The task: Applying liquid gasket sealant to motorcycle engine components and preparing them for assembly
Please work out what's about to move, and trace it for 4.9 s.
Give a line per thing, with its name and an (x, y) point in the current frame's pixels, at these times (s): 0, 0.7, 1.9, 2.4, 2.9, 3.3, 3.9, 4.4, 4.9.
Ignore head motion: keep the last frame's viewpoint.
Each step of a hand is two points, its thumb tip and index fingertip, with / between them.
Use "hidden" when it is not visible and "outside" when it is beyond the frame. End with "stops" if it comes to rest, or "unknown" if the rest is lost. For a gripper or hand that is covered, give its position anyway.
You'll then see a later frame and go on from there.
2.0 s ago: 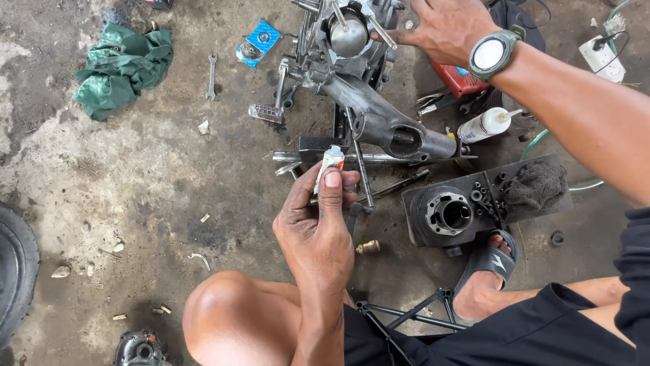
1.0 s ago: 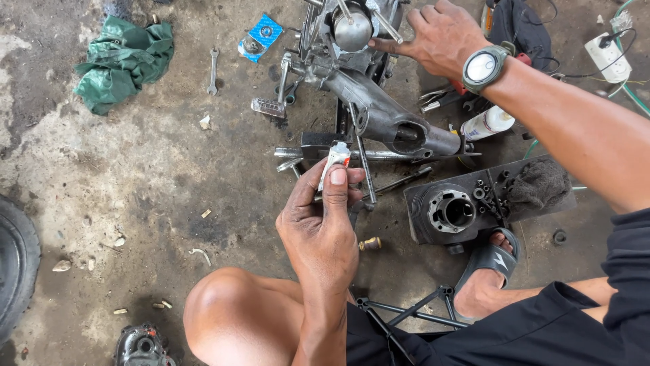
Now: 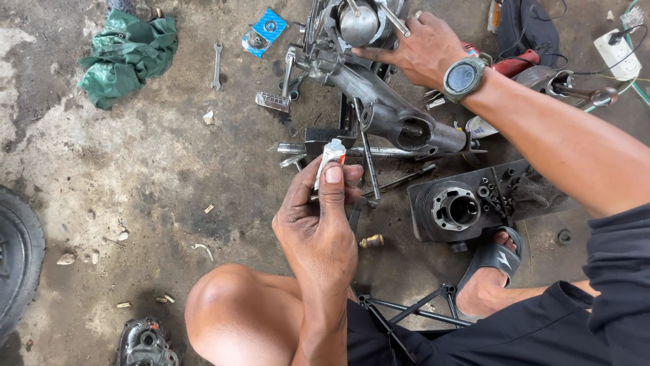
small white and red sealant tube: (331, 161) (325, 162) (323, 164) (327, 163) (249, 145) outside hidden hidden outside
left hand: (331, 168)/(342, 155) (323, 171)/(337, 156) (321, 174)/(332, 159) (325, 171)/(337, 158) (247, 152)/(261, 143) outside unknown
right hand: (394, 56)/(350, 48) (390, 57)/(342, 44) (373, 63)/(341, 40) (368, 67)/(327, 40) (407, 115)/(361, 89) outside unknown

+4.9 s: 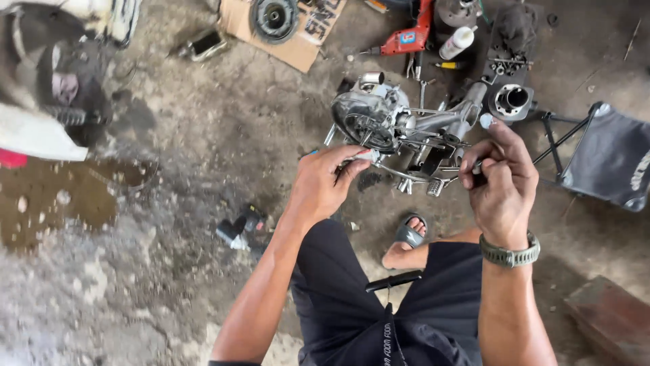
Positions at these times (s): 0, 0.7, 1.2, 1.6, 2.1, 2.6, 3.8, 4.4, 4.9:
small white and red sealant tube: (363, 157) (389, 160) (386, 158) (367, 139) (362, 139) (362, 141) stops
left hand: (365, 163)/(364, 152) (388, 162)/(391, 157) (386, 160)/(387, 157) (368, 142)/(370, 139) (365, 140)/(366, 138) (365, 142)/(366, 139) (366, 145)/(366, 142) stops
right hand: (488, 162)/(491, 125) (400, 179)/(400, 159) (396, 180)/(394, 159) (398, 174)/(404, 154) (395, 166)/(403, 141) (393, 166)/(401, 141) (394, 161)/(398, 140) stops

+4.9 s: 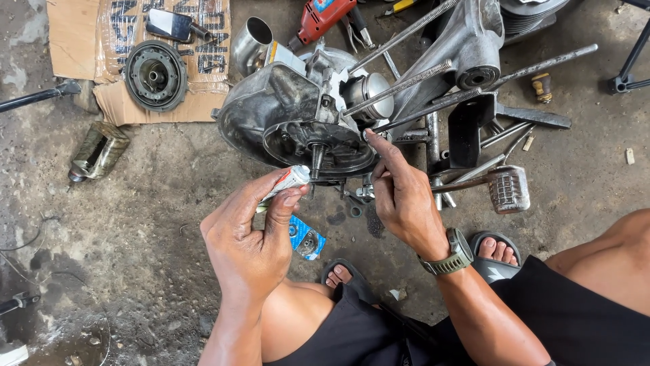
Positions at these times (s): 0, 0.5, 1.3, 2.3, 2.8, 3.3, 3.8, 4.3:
small white and red sealant tube: (287, 182) (287, 186) (293, 189) (333, 201) (297, 185) (289, 188) stops
left hand: (291, 187)/(290, 175) (290, 190)/(289, 180) (297, 195)/(295, 183) (332, 210)/(332, 198) (305, 190)/(301, 174) (295, 192)/(293, 179) (291, 196)/(291, 184) (289, 197)/(290, 187)
right hand: (386, 181)/(367, 134) (383, 173)/(366, 122) (373, 175)/(349, 140) (384, 224)/(356, 187) (397, 195)/(370, 164) (375, 176)/(354, 123) (360, 161)/(344, 108) (372, 150)/(346, 104)

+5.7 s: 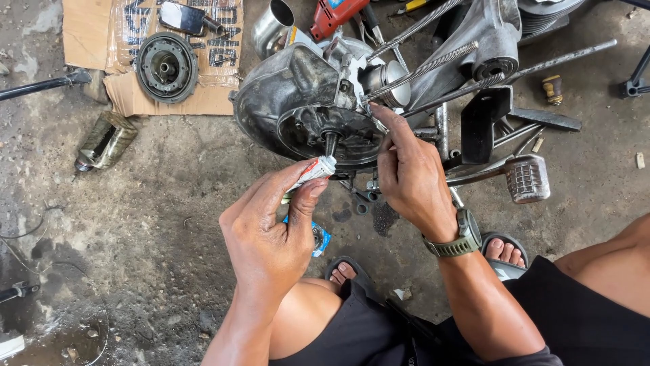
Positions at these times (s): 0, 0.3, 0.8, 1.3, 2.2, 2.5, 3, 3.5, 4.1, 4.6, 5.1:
small white and red sealant tube: (314, 172) (317, 171) (319, 170) (320, 168) (323, 171) (324, 169) (325, 168) (329, 168) stops
left hand: (317, 179)/(317, 166) (319, 178)/(320, 165) (322, 177)/(322, 164) (324, 176)/(324, 163) (327, 178)/(325, 164) (326, 176)/(326, 163) (330, 175)/(327, 162) (330, 174)/(331, 162) stops
right hand: (391, 153)/(374, 108) (382, 157)/(370, 104) (386, 154)/(375, 104) (392, 161)/(381, 108) (397, 159)/(382, 105) (399, 160)/(381, 111) (406, 161)/(391, 116) (418, 170)/(404, 133) (412, 169)/(405, 125) (412, 166)/(400, 127) (408, 166)/(394, 129)

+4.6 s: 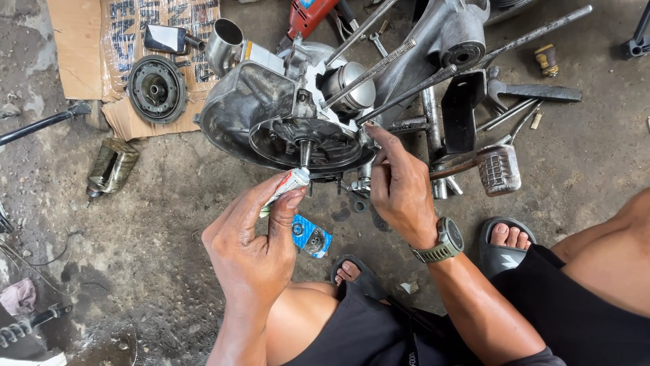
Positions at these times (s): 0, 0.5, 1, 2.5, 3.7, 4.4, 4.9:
small white and red sealant tube: (289, 185) (289, 185) (287, 184) (287, 185) (288, 181) (329, 199) (326, 192)
left hand: (292, 190)/(290, 177) (293, 191)/(289, 177) (291, 189)/(288, 175) (293, 188)/(290, 173) (294, 182)/(290, 169) (336, 201)/(332, 188) (336, 198)/(327, 180)
right hand: (385, 166)/(368, 129) (382, 166)/(362, 131) (387, 166)/(370, 129) (393, 148)/(394, 107) (395, 168)/(375, 167) (410, 181)/(387, 161) (396, 157)/(397, 115)

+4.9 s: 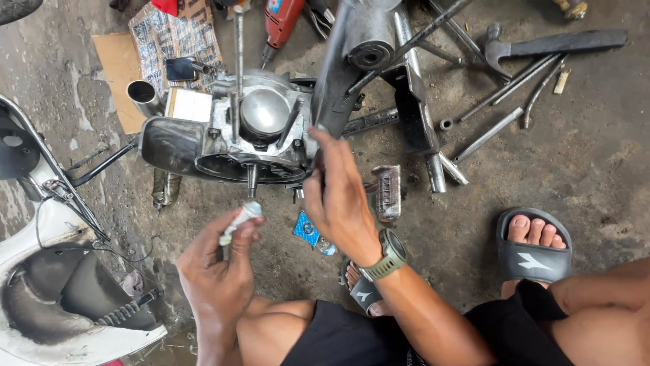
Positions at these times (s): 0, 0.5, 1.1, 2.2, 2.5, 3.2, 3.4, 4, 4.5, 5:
small white and red sealant tube: (241, 221) (199, 94) (229, 89) (232, 90) (233, 88) (232, 88) (231, 88) (227, 91) (232, 95) (246, 96)
left hand: (250, 226)/(244, 208) (201, 101)/(211, 95) (227, 96)/(260, 103) (230, 99)/(254, 98) (227, 98)/(256, 101) (226, 94)/(249, 101) (228, 94)/(249, 100) (225, 95)/(250, 100) (228, 100)/(227, 96) (248, 101)/(250, 92)
right hand: (316, 175)/(311, 132) (317, 142)/(318, 85) (314, 149)/(312, 93) (318, 174)/(284, 128) (318, 163)/(292, 131) (320, 154)/(301, 118) (314, 151)/(290, 118) (309, 135)/(289, 91) (320, 203)/(311, 158) (405, 70)/(365, 46)

